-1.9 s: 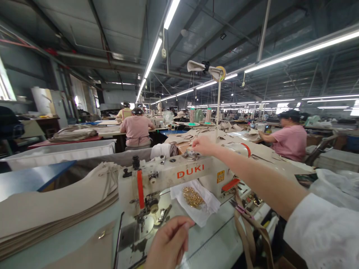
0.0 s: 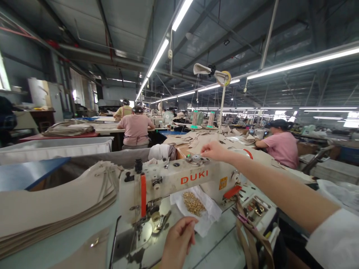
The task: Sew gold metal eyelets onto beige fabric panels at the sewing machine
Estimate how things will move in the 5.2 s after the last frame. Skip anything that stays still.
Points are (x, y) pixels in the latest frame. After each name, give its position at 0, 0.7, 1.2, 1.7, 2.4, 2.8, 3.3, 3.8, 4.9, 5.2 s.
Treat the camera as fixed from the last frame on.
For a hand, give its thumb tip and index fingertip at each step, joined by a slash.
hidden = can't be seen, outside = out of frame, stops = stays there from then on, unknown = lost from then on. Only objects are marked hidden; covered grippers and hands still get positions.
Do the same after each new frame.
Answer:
left hand: (196, 220)/(197, 225) (193, 219)/(195, 223) (195, 219)/(197, 223) (193, 217)/(195, 222) (192, 217)/(194, 221) (192, 216)/(194, 219) (195, 218)/(196, 222) (196, 186)/(196, 184) (196, 206)/(193, 205) (195, 208)/(190, 208)
right hand: (202, 156)/(201, 158) (194, 156)/(192, 159) (195, 156)/(193, 158) (195, 154)/(193, 157) (200, 160)/(199, 162) (195, 156)/(193, 159) (194, 158)/(194, 154) (201, 220)/(198, 222) (185, 153)/(187, 156) (187, 152)/(191, 153)

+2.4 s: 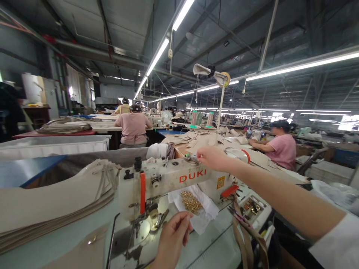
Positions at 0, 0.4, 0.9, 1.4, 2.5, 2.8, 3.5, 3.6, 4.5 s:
beige fabric strap: (247, 240) (247, 240) (247, 240) (247, 240) (247, 240) (247, 240) (247, 240) (247, 240) (250, 225)
left hand: (189, 214)/(191, 218) (190, 214)/(191, 217) (193, 215)/(193, 219) (194, 184)/(194, 182) (194, 203)/(190, 203) (192, 205)/(188, 205) (190, 208)/(188, 209) (190, 209)/(188, 209) (188, 209)/(186, 212)
right hand: (198, 159)/(197, 161) (193, 155)/(191, 158) (192, 157)/(192, 153) (198, 217)/(196, 219) (183, 152)/(185, 155) (185, 150)/(189, 152) (244, 219)/(244, 221) (246, 221)/(244, 222) (201, 152)/(206, 162)

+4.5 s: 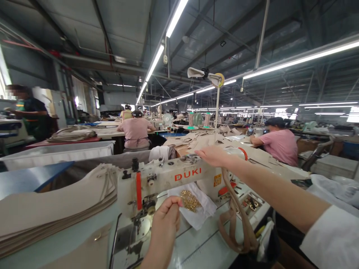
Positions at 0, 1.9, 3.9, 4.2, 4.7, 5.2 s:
beige fabric strap: (236, 217) outside hidden hidden hidden hidden
left hand: (181, 205)/(180, 209) outside unknown

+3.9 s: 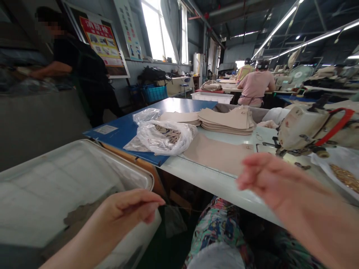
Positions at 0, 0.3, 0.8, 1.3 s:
thin sewing thread: (182, 208) (187, 199) (199, 197) (206, 211)
left hand: (158, 207)/(161, 209) (182, 180)/(186, 182) (203, 221)/(202, 230) (195, 201)/(196, 209)
right hand: (236, 200)/(222, 177) (195, 215)/(197, 234) (203, 172)/(187, 177) (216, 187)/(195, 207)

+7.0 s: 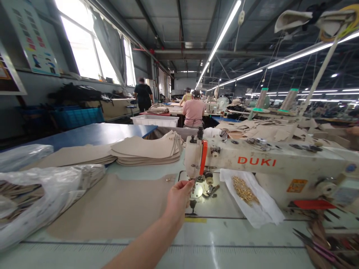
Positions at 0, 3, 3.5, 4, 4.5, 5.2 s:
pink-handled thread snips: (317, 248) (317, 248) (317, 248) (323, 246) (353, 267) outside
beige fabric strap: (323, 239) (323, 239) (323, 239) (323, 239) outside outside

